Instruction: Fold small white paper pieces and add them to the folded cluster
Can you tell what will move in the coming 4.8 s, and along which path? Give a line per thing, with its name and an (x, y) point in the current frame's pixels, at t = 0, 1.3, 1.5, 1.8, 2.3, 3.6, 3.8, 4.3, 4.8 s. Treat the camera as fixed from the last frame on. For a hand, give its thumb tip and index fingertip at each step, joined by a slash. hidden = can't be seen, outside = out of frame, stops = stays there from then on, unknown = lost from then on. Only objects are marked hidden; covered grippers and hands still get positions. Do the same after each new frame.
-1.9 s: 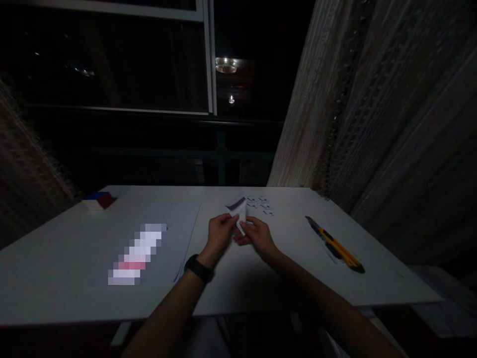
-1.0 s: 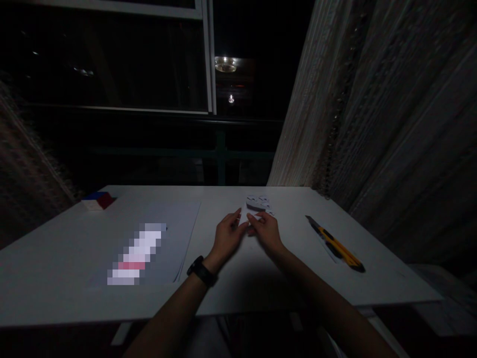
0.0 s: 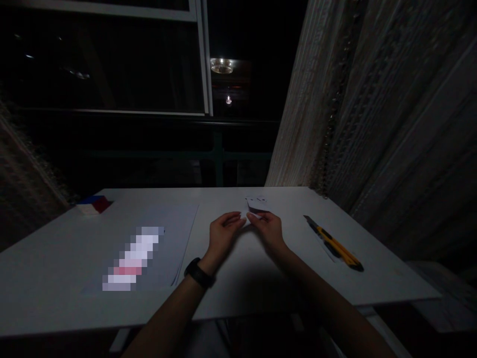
folded white paper: (253, 212) (245, 208) (244, 208) (245, 208) (244, 208) (238, 216) (239, 218) (236, 211) (235, 210)
left hand: (245, 221)/(241, 214) (236, 213)/(235, 204) (233, 212)/(234, 202) (235, 213)/(236, 203) (233, 213)/(235, 204) (232, 214)/(232, 217) (235, 216)/(234, 220) (232, 214)/(232, 221) (231, 213)/(231, 223)
right hand: (249, 216)/(252, 218) (244, 209)/(244, 209) (242, 208)/(243, 203) (243, 208)/(246, 204) (243, 209)/(245, 204) (244, 211)/(245, 215) (246, 211)/(247, 216) (236, 222)/(234, 228) (236, 225)/(236, 232)

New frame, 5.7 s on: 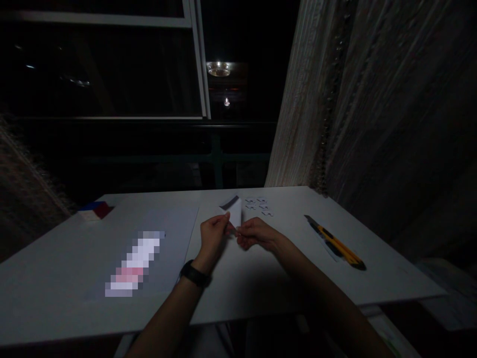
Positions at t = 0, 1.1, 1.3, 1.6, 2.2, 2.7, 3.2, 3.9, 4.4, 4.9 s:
right hand: (237, 230)/(237, 236) (240, 216)/(244, 222) (244, 214)/(248, 219) (245, 214)/(249, 218) (246, 212)/(247, 216) (243, 213)/(246, 220) (240, 216)/(241, 225) (235, 222)/(239, 232) (234, 223)/(239, 232) (230, 229)/(235, 237)

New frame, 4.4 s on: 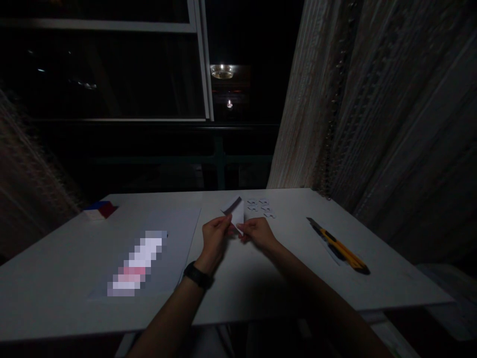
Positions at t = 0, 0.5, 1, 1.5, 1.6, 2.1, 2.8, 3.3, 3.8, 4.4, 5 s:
folded white paper: (236, 214) (228, 212) (225, 213) (226, 213) (226, 214) (226, 216) (230, 221) (240, 222) (243, 230) (243, 234) (242, 230)
left hand: (232, 217)/(232, 221) (237, 220)/(236, 232) (235, 217)/(238, 223) (234, 218)/(236, 220) (235, 219)/(235, 219) (234, 220)/(232, 219) (237, 221)/(233, 221) (240, 231)/(240, 226) (244, 233)/(238, 234) (244, 234)/(235, 237) (243, 231)/(233, 236)
right hand: (236, 224)/(241, 233) (233, 230)/(237, 238) (231, 231)/(236, 239) (232, 232)/(238, 240) (233, 232)/(240, 241) (235, 234)/(240, 238) (236, 232)/(243, 233) (244, 226)/(250, 228) (246, 229)/(250, 229) (248, 224)/(255, 226) (247, 219)/(252, 226)

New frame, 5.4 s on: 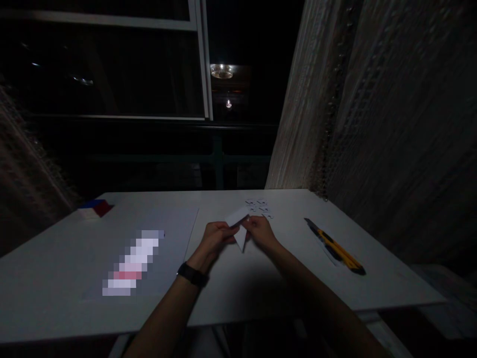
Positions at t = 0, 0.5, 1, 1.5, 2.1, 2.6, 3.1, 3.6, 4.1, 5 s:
folded white paper: (239, 226) (234, 219) (229, 213) (229, 213) (230, 214) (236, 219) (236, 221) (234, 217) (237, 214) (248, 239)
left hand: (239, 229)/(234, 232) (236, 224)/(232, 226) (231, 221)/(225, 225) (229, 219)/(225, 226) (232, 217)/(232, 227) (233, 217)/(233, 226) (235, 223)/(234, 220) (238, 222)/(240, 222) (229, 215)/(231, 210) (237, 221)/(238, 225)
right hand: (242, 222)/(247, 231) (237, 222)/(241, 234) (234, 227)/(239, 237) (233, 229)/(240, 244) (239, 229)/(236, 215) (248, 223)/(243, 206) (249, 234)/(243, 225) (247, 217)/(250, 219) (250, 222)/(250, 218) (242, 232)/(243, 222)

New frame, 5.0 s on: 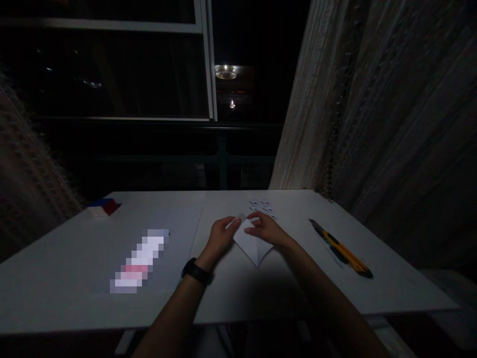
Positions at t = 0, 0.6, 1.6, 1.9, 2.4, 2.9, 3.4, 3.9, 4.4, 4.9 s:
folded white paper: (252, 240) (248, 239) (241, 236) (240, 240) (240, 241) (239, 249) (240, 232) (243, 229) (253, 236) (261, 238)
left hand: (241, 221)/(242, 225) (240, 220)/(238, 222) (242, 228)/(240, 225) (241, 230)/(240, 224) (243, 229)/(241, 222) (248, 237)/(243, 235) (238, 223)/(239, 223) (246, 228)/(242, 214) (239, 222)/(239, 225) (243, 227)/(244, 228)
right hand: (247, 232)/(247, 222) (250, 229)/(248, 223) (254, 227)/(249, 218) (259, 227)/(252, 223) (254, 228)/(250, 220) (250, 229)/(248, 229) (254, 215)/(251, 208) (246, 225)/(248, 226) (250, 224)/(258, 229) (258, 231)/(253, 227)

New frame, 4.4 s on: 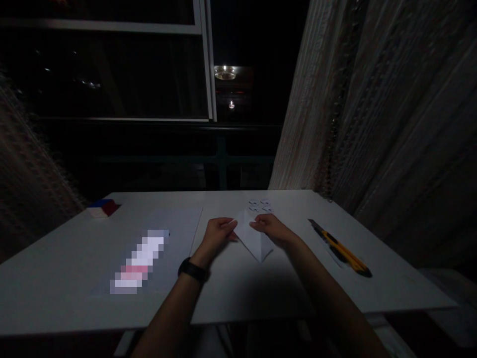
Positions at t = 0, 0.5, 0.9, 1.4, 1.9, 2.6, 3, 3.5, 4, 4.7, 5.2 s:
folded white paper: (253, 236) (261, 238) (261, 237) (246, 229) (247, 234) (241, 238) (237, 242) (238, 244) (238, 248) (239, 240) (240, 239)
left hand: (239, 222)/(239, 225) (242, 227)/(244, 228) (241, 230)/(244, 223) (233, 214)/(232, 220) (244, 223)/(241, 229) (240, 222)/(236, 221) (239, 222)/(236, 218) (244, 228)/(243, 221) (246, 231)/(246, 228) (243, 227)/(243, 223) (242, 226)/(244, 222)
right hand: (250, 224)/(257, 229) (257, 231)/(252, 227) (260, 230)/(250, 220) (247, 222)/(241, 217) (245, 225)/(240, 215) (247, 232)/(236, 214) (242, 227)/(243, 209) (246, 229)/(242, 213) (247, 228)/(250, 228) (248, 219)/(247, 215) (247, 219)/(246, 220)

